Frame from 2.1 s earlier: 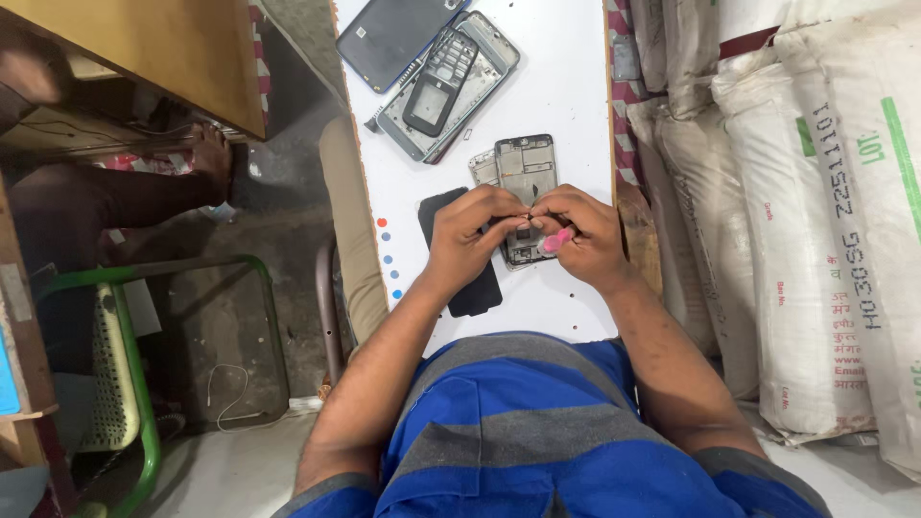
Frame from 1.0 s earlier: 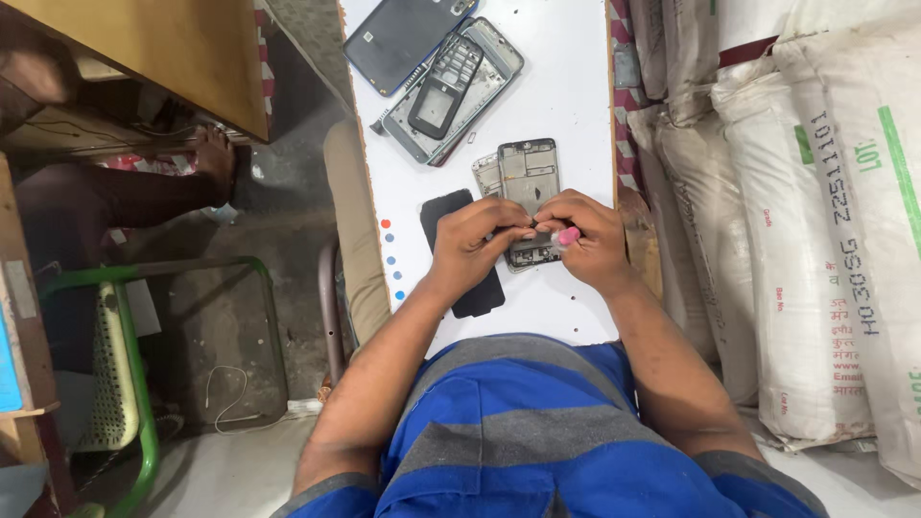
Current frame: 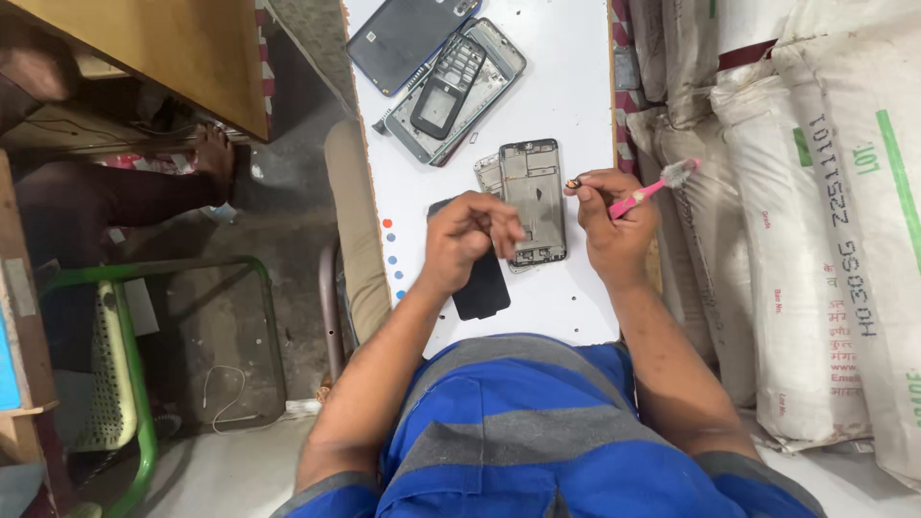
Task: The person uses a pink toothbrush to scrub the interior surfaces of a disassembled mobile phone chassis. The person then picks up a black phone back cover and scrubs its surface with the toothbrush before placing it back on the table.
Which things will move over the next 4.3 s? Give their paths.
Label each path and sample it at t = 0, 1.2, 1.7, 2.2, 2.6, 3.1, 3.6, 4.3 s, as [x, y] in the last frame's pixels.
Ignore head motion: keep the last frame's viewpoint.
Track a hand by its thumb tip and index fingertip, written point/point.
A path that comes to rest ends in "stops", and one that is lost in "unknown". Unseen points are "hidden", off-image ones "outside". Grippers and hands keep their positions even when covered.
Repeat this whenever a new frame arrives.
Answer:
pink toothbrush: [648, 191] [675, 231] [632, 222] [614, 222] [618, 210] [620, 206] [594, 193] [578, 195]
black phone screen panel: [471, 262] [471, 262] [471, 262] [471, 262] [471, 262] [471, 262] [426, 266] [426, 265]
small black phone component: [573, 184] [536, 82] stops
left hand: [480, 237]/[509, 212] [582, 474]/[613, 474] outside [501, 307]/[510, 283] [485, 335]/[469, 259] [480, 329]/[456, 298] [420, 292]/[373, 251] [407, 290]/[383, 253]
right hand: [583, 191]/[587, 184] [626, 234]/[611, 228] [596, 221]/[585, 215] [589, 226]/[590, 211] [593, 225]/[591, 211] [596, 226]/[594, 210] [574, 215]/[573, 201] [565, 219]/[562, 209]

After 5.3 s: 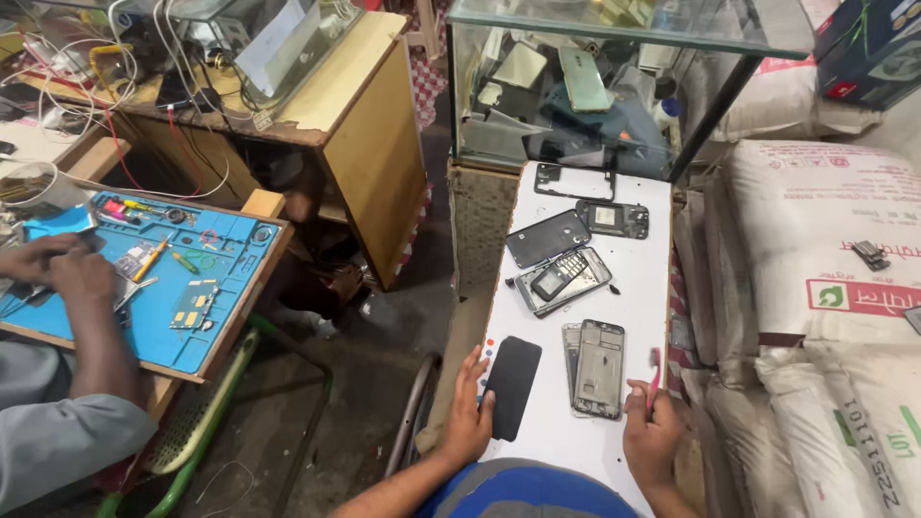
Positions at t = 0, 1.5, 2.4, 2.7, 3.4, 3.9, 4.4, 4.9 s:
pink toothbrush: [653, 381] [647, 371] [620, 373] [607, 366] [634, 357] [637, 362] [634, 358] [634, 372]
grey phone chassis with dark back: [599, 368] [599, 368] [599, 368] [599, 363] [597, 358] [601, 361] [600, 352] [610, 337]
black phone screen panel: [509, 387] [497, 371] [511, 364] stops
left hand: [488, 391]/[486, 357] [504, 389]/[474, 349] [554, 394]/[528, 338] [595, 393]/[585, 341] [587, 412]/[585, 355] [592, 423]/[596, 353] [588, 405]/[586, 351] [578, 376]/[584, 351]
right hand: [635, 389]/[631, 384] [633, 385]/[628, 380] [608, 383]/[636, 367] [598, 384]/[631, 364] [624, 371]/[640, 367] [631, 368]/[636, 363] [630, 369]/[633, 363] [629, 382]/[629, 372]

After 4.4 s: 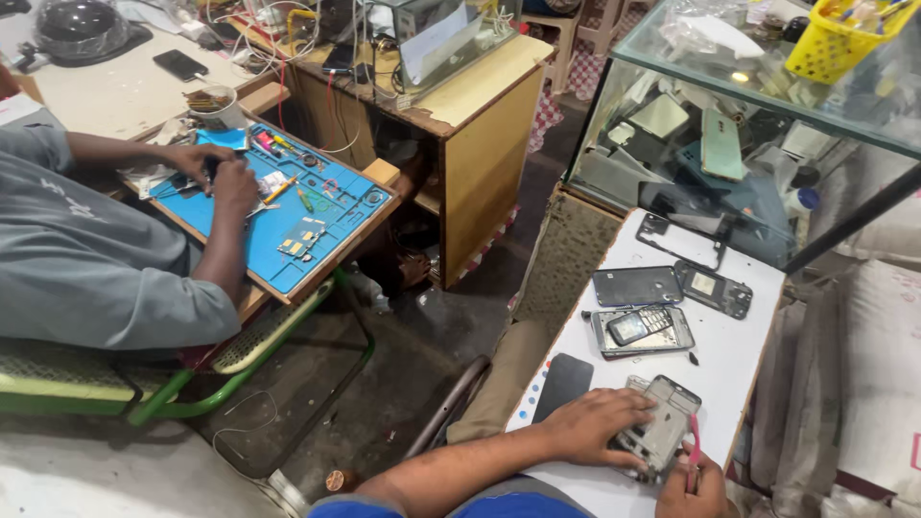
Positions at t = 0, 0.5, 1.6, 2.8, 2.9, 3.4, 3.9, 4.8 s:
pink toothbrush: [694, 446] [694, 458] [681, 455] [674, 464] [682, 465] [663, 419] [687, 415] [668, 412]
grey phone chassis with dark back: [659, 426] [677, 413] [684, 425] [651, 409] [650, 408] [654, 396] [658, 389] [664, 403]
left hand: [638, 471]/[650, 416] [637, 438]/[650, 415] [631, 454]/[645, 427] [615, 418]/[614, 403] [613, 414]/[613, 399] [607, 404]/[606, 384] [615, 404]/[623, 372] [614, 408]/[628, 382]
right hand: [687, 455]/[691, 451] [685, 467]/[688, 456] [679, 472]/[687, 437] [670, 467]/[672, 443] [671, 467]/[676, 458] [672, 457]/[679, 431] [688, 454]/[687, 435] [668, 455]/[664, 432]

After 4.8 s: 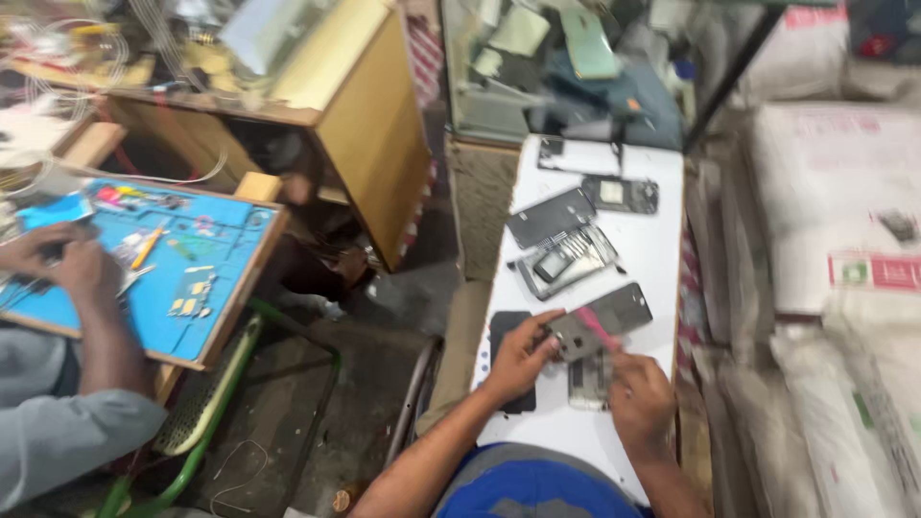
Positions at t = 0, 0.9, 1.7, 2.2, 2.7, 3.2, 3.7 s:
pink toothbrush: [600, 331] [560, 355] [566, 350] [558, 355] [576, 342] [556, 356] [575, 345]
grey phone chassis with dark back: [599, 321] [571, 301] [540, 302] [535, 299] stops
left hand: [553, 343]/[559, 314] [543, 329]/[543, 319] [537, 323]/[542, 311] stops
right hand: [611, 370]/[601, 352] [584, 379]/[575, 361] [587, 376]/[580, 356] [582, 380]/[576, 366] [590, 372]/[588, 366] [585, 380]/[582, 372] [592, 375]/[586, 353]

